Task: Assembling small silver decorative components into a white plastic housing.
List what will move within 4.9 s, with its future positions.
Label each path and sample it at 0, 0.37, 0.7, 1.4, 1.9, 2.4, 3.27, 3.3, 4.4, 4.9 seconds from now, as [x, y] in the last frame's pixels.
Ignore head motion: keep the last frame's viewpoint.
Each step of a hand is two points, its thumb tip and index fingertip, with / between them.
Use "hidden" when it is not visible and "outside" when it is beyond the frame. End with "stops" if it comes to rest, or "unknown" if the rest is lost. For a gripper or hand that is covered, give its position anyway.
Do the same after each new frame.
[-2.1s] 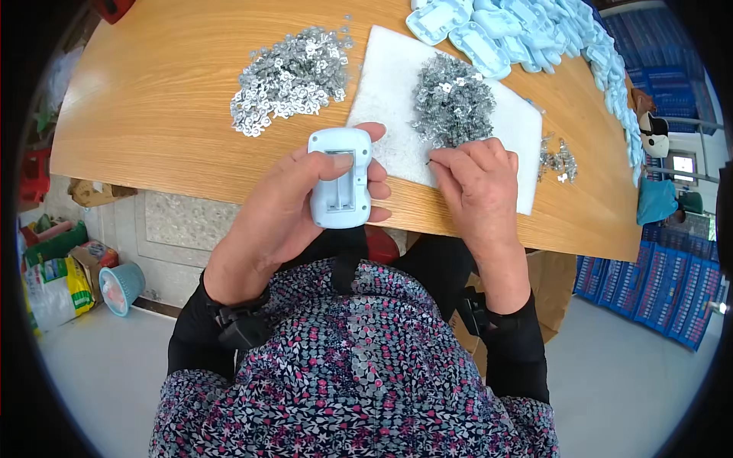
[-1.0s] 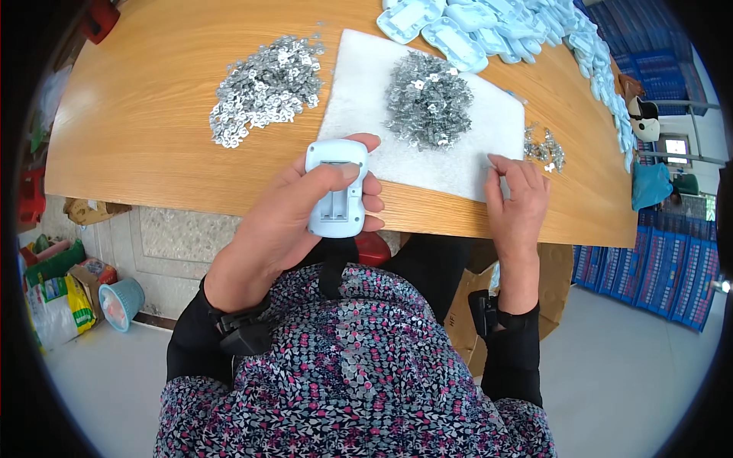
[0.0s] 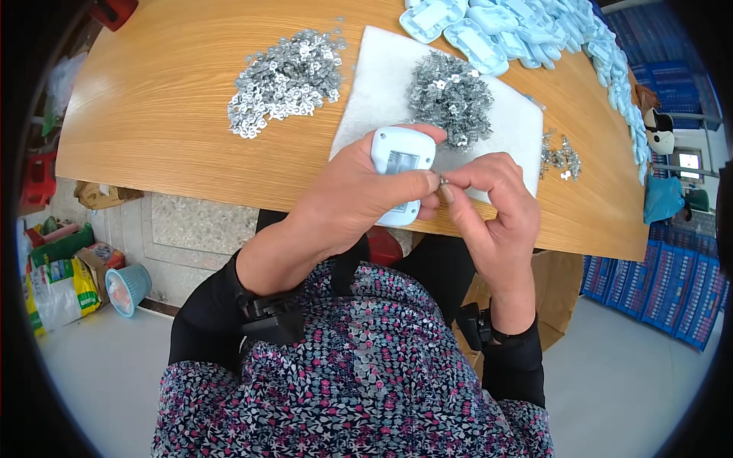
light blue plastic housing: [401, 169] [393, 164] [398, 163] [436, 170] [430, 196] [432, 203] [437, 215] [437, 215] [416, 207] [413, 201]
small silver spring contact: [442, 180] [436, 173] [444, 166] [477, 170] [467, 184] hidden hidden hidden hidden hidden
left hand: [437, 180]/[439, 142] [428, 171]/[431, 133] [433, 157]/[438, 129] [410, 149]/[437, 134] [429, 164]/[453, 160] [438, 173]/[449, 164] [436, 190]/[453, 159] [437, 190]/[454, 157] [431, 170]/[465, 186] [427, 167]/[459, 186]
right hand: [450, 195]/[451, 177] [447, 183]/[437, 168] [454, 169]/[445, 165] [485, 171]/[469, 158] [482, 187]/[469, 163] [460, 186]/[464, 177] [466, 193]/[453, 176] [466, 195]/[452, 177] [509, 186]/[512, 175] [506, 178]/[506, 167]

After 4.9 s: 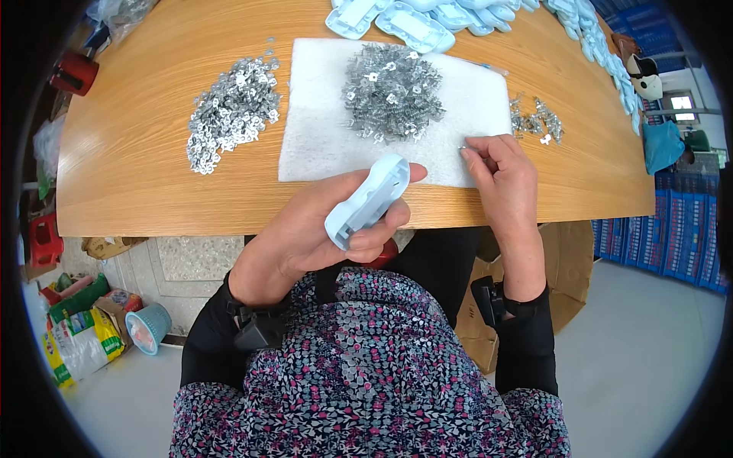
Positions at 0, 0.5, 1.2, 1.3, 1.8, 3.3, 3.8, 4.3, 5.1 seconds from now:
light blue plastic housing: [368, 202] [378, 204] [368, 204] [365, 199] [377, 193] [400, 202] [409, 212] [375, 204] [387, 224]
left hand: [370, 165]/[417, 175] [377, 166]/[425, 174] [370, 165]/[423, 181] [370, 169]/[423, 176] [382, 161]/[395, 142] [384, 151]/[424, 152] [407, 194]/[421, 163] [384, 172]/[422, 179] [398, 184]/[438, 168]
right hand: [475, 156]/[473, 144] [411, 193]/[405, 174] [474, 161]/[474, 145] [479, 158]/[480, 144] [482, 163]/[477, 163] [443, 176]/[436, 155] [439, 178]/[432, 166] [418, 191]/[407, 166] [427, 200]/[414, 192]

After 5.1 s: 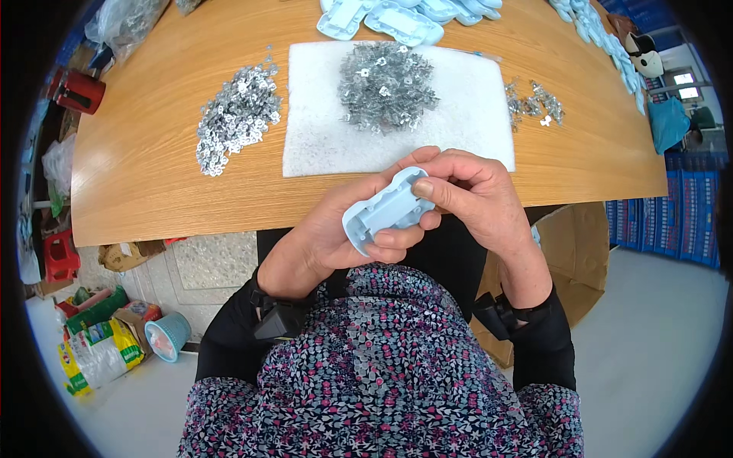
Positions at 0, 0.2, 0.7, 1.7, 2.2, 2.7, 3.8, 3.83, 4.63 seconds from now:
light blue plastic housing: [389, 211] [390, 209] [391, 214] [566, 246] hidden hidden hidden hidden hidden
light blue plastic housing: [404, 24] [404, 24] [404, 24] [404, 24] [404, 24] [409, 19] [349, 171] [350, 172] [357, 173]
small silver spring contact: hidden hidden hidden hidden hidden hidden [444, 102] [445, 101] [412, 150]
left hand: [396, 171]/[436, 154] [395, 170]/[438, 155] [392, 167]/[436, 196] [413, 172]/[440, 177] [385, 163]/[408, 152] [388, 169]/[415, 161] [324, 129]/[380, 119] [324, 130]/[380, 120] [333, 132]/[390, 129]
right hand: [425, 184]/[413, 178] [431, 182]/[415, 176] [432, 176]/[415, 167] [591, 251]/[582, 247] [526, 127]/[528, 119] [437, 14]/[443, 18] [460, 115]/[456, 107] [459, 113]/[456, 105] [429, 153]/[425, 146]

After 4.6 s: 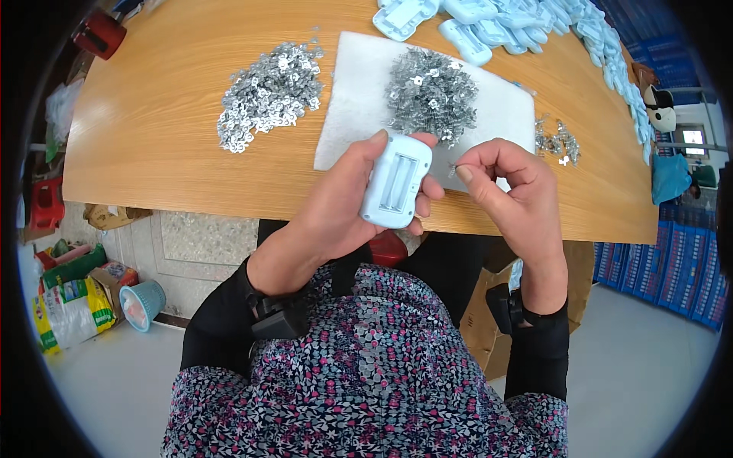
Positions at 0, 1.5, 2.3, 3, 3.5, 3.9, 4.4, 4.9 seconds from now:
light blue plastic housing: [396, 181] [430, 217] [430, 221] [432, 232] [413, 221] [416, 227] [379, 190] [322, 212]
small silver spring contact: [454, 169] [466, 221] hidden hidden hidden hidden hidden hidden
left hand: [377, 134]/[433, 143] [433, 193]/[453, 178] [440, 193]/[454, 185] [433, 209]/[447, 183] [425, 187]/[462, 201] [433, 194]/[462, 198] [390, 168]/[406, 147] [324, 184]/[378, 174]
right hand: [470, 177]/[465, 168] [478, 217]/[468, 211] [464, 195]/[471, 190] [462, 206]/[451, 195] [449, 211]/[441, 189] [462, 207]/[456, 192] [544, 158]/[540, 151] [336, 99]/[340, 97]

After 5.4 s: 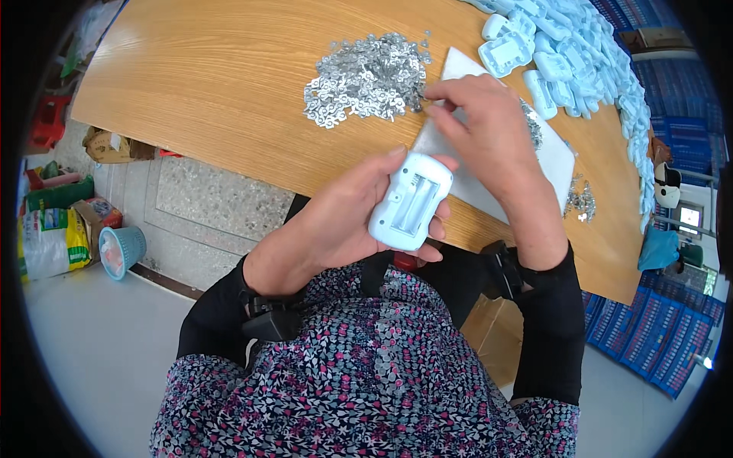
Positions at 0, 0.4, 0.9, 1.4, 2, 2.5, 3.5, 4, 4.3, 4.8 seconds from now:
light blue plastic housing: [411, 202] [411, 193] [408, 180] [418, 185] [429, 192] [427, 211] [432, 194] [435, 196] [442, 207] [456, 230]
small silver metal plate: hidden hidden hidden hidden hidden [417, 109] [457, 167] hidden hidden hidden
left hand: [391, 144]/[452, 172] [400, 137]/[450, 156] [397, 125]/[441, 140] unknown
right hand: [448, 109]/[443, 106] [574, 186]/[574, 176] [561, 217]/[562, 218] [563, 214]/[561, 218] [559, 198]/[559, 198] [436, 112]/[440, 112] [466, 178]/[465, 173] [477, 206]/[481, 186] [483, 196]/[472, 176] [486, 211]/[479, 194]

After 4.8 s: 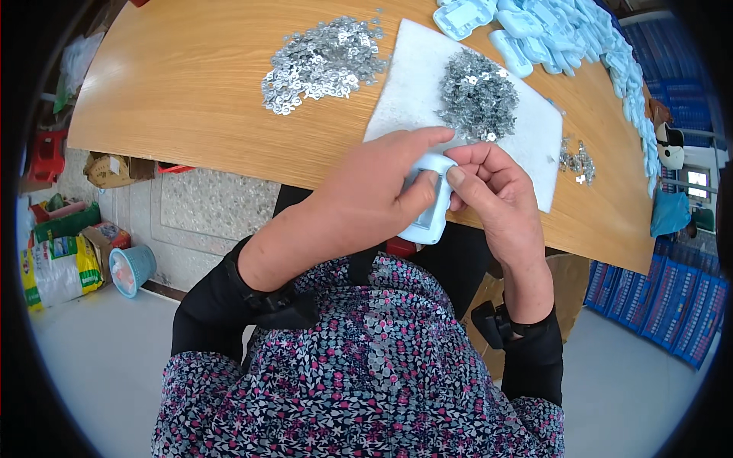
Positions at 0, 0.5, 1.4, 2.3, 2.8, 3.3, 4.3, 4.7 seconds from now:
light blue plastic housing: [426, 199] [407, 196] [432, 182] [436, 166] [460, 181] [427, 206] [386, 168] [382, 163]
left hand: [425, 172]/[444, 131] [422, 161]/[460, 180] [435, 152]/[438, 114] [425, 111]/[455, 124] [427, 130]/[459, 135] [451, 194]/[471, 173] [381, 122]/[425, 130] [376, 119]/[418, 123]
right hand: [456, 174]/[448, 158] [450, 178]/[439, 165] [484, 202]/[473, 183] [516, 180]/[513, 169] [488, 205]/[480, 174] [514, 179]/[508, 166] [559, 173]/[560, 167] [565, 156]/[568, 149]

